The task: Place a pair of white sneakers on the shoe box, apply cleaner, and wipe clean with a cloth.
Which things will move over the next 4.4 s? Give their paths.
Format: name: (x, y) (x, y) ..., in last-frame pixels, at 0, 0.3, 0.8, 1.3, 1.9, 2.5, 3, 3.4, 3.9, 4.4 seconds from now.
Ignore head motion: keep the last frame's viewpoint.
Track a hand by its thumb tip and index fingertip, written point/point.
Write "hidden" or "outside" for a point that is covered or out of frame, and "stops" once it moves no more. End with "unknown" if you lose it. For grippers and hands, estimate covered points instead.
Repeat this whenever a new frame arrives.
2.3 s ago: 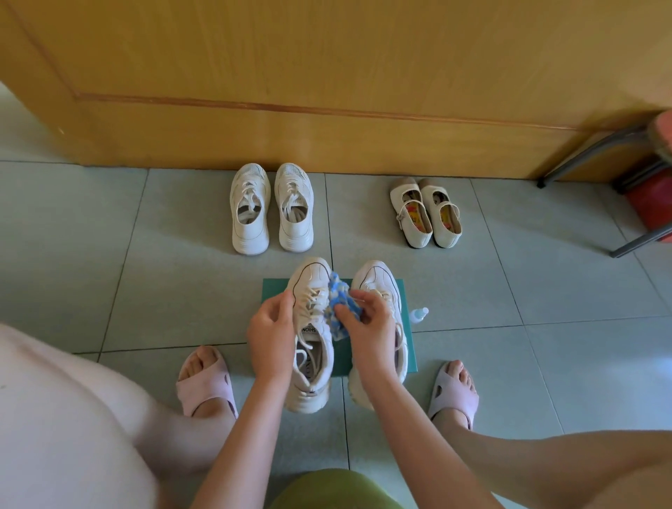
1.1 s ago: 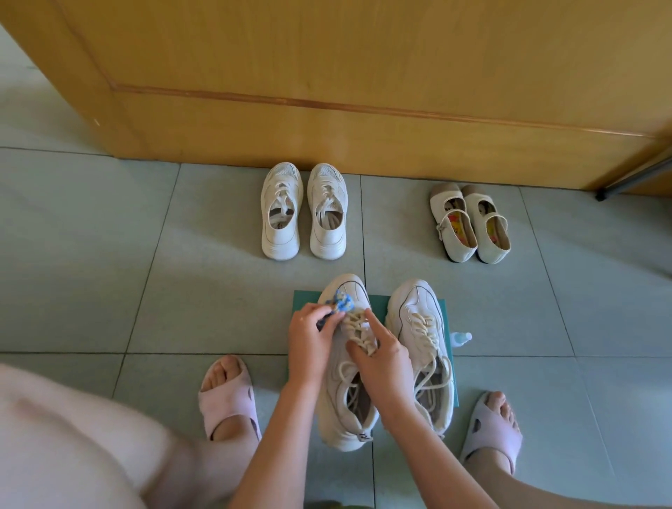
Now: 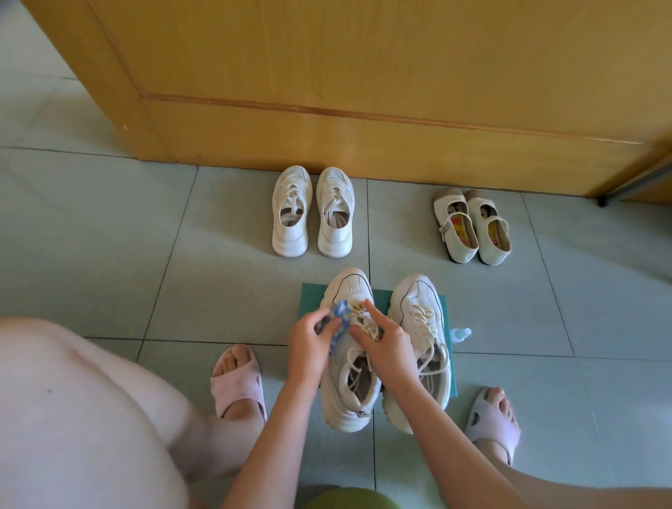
blue patterned cloth: (338, 319) (339, 351) (331, 420) (354, 462) (308, 368) (318, 354) (330, 380) stops
left hand: (340, 316)/(337, 307) (342, 351)/(340, 350) (341, 386)/(336, 390) (352, 426)/(348, 429) (308, 346)/(305, 341) (312, 336)/(313, 333) (302, 320)/(305, 313) (364, 333)/(372, 330) (363, 343)/(371, 333) (359, 308)/(363, 317)
right hand: (353, 323)/(366, 295) (354, 326)/(364, 298) (361, 324)/(368, 300) (358, 323)/(365, 300) (353, 333)/(377, 314) (363, 342)/(375, 339) (363, 335)/(364, 336) (386, 288)/(379, 298) (402, 302)/(394, 289) (359, 319)/(368, 328)

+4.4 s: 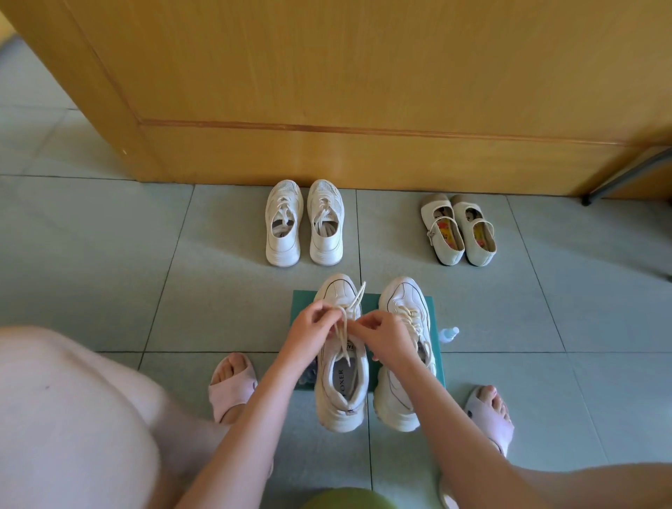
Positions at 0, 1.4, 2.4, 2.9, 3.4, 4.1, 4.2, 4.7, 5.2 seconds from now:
left hand: (343, 309)/(347, 318) (343, 320)/(351, 317) (351, 319)/(349, 312) (350, 319)/(349, 315) (348, 322)/(343, 313) (336, 313)/(336, 315) (323, 317)/(323, 323) (347, 341)/(341, 332) (343, 313)/(330, 337)
right hand: (344, 319)/(354, 328) (345, 318)/(351, 333) (355, 325)/(351, 324) (355, 320)/(343, 314) (376, 308)/(368, 307) (357, 319)/(358, 321) (371, 326)/(371, 328) (360, 334)/(362, 331) (371, 348)/(375, 344)

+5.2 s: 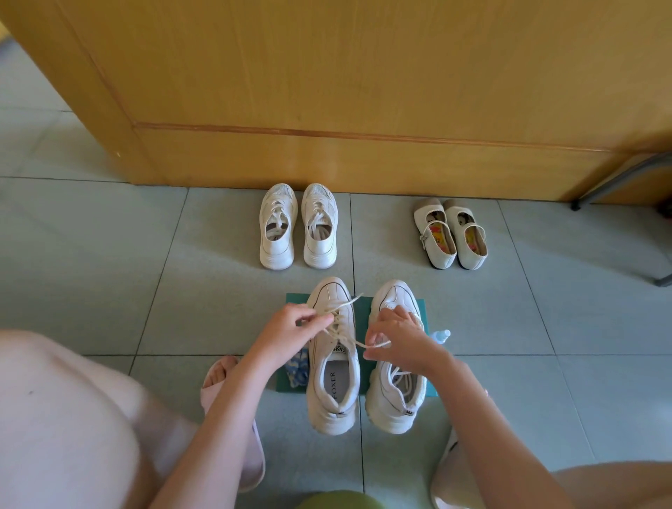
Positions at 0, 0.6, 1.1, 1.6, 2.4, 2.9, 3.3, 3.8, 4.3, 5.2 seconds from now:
left hand: (335, 316)/(322, 339) (335, 315)/(347, 328) (340, 305)/(344, 329) (340, 314)/(345, 308) (340, 325)/(344, 318) (317, 322)/(313, 321) (306, 322)/(305, 321) (294, 321)/(293, 321) (291, 323)/(290, 324) (388, 335)/(399, 326)
right hand: (362, 350)/(367, 346) (332, 307)/(336, 309) (342, 312)/(341, 308) (346, 320)/(346, 324) (351, 324)/(340, 320) (377, 333)/(373, 337) (379, 331)/(380, 337) (391, 325)/(388, 329) (391, 328)/(392, 332) (396, 347)/(423, 352)

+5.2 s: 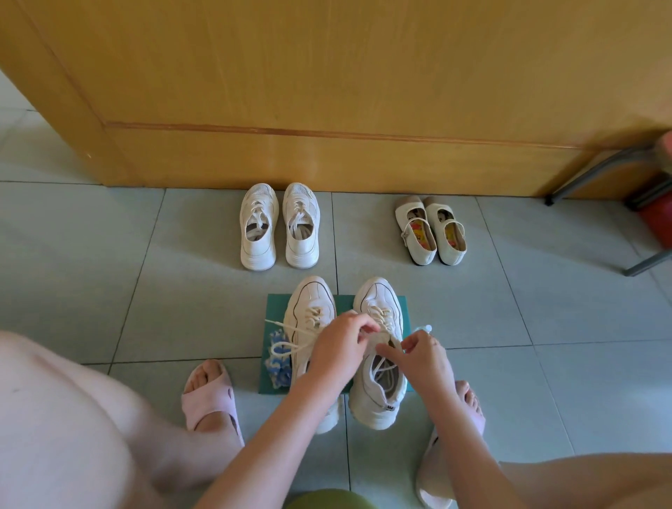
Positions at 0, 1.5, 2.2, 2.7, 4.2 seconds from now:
left hand: (369, 332)/(379, 323) (394, 318)/(397, 326) (392, 323)/(392, 320) (391, 320)/(394, 320) (370, 325)/(363, 335)
right hand: (377, 343)/(403, 347) (397, 296)/(393, 307) (394, 335)/(394, 334) (397, 326)/(386, 317) (413, 336)/(413, 338)

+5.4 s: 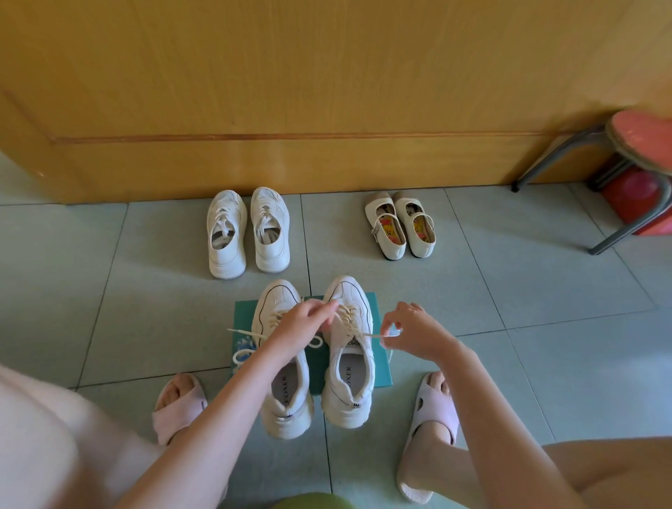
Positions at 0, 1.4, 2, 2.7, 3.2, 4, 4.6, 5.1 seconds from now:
left hand: (339, 300)/(335, 326) (356, 298)/(365, 317) (364, 310)/(365, 311) (358, 317)/(355, 312) (355, 323)/(355, 318) (357, 321)/(348, 311) (358, 318)/(353, 313) (357, 320)/(353, 314)
right hand: (380, 336)/(381, 332) (355, 313)/(360, 308) (358, 328)/(363, 328) (355, 334)/(359, 331) (359, 336)/(354, 315) (352, 316)/(353, 308) (365, 323)/(357, 314) (360, 326)/(353, 328)

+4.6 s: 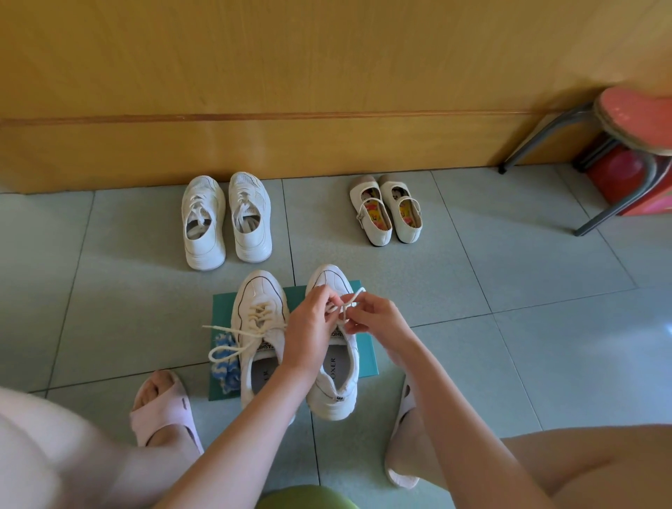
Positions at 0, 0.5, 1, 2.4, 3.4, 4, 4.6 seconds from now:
left hand: (341, 310)/(336, 304) (340, 311)/(336, 305) (329, 310)/(320, 307) (291, 312)/(293, 312) (278, 313)/(285, 319) (287, 331)/(244, 305) (286, 343)/(240, 314)
right hand: (349, 314)/(340, 305) (343, 317)/(336, 320) (364, 330)/(368, 336) (373, 316)/(374, 322) (389, 334)/(389, 337) (303, 329)/(357, 304) (313, 335)/(348, 325)

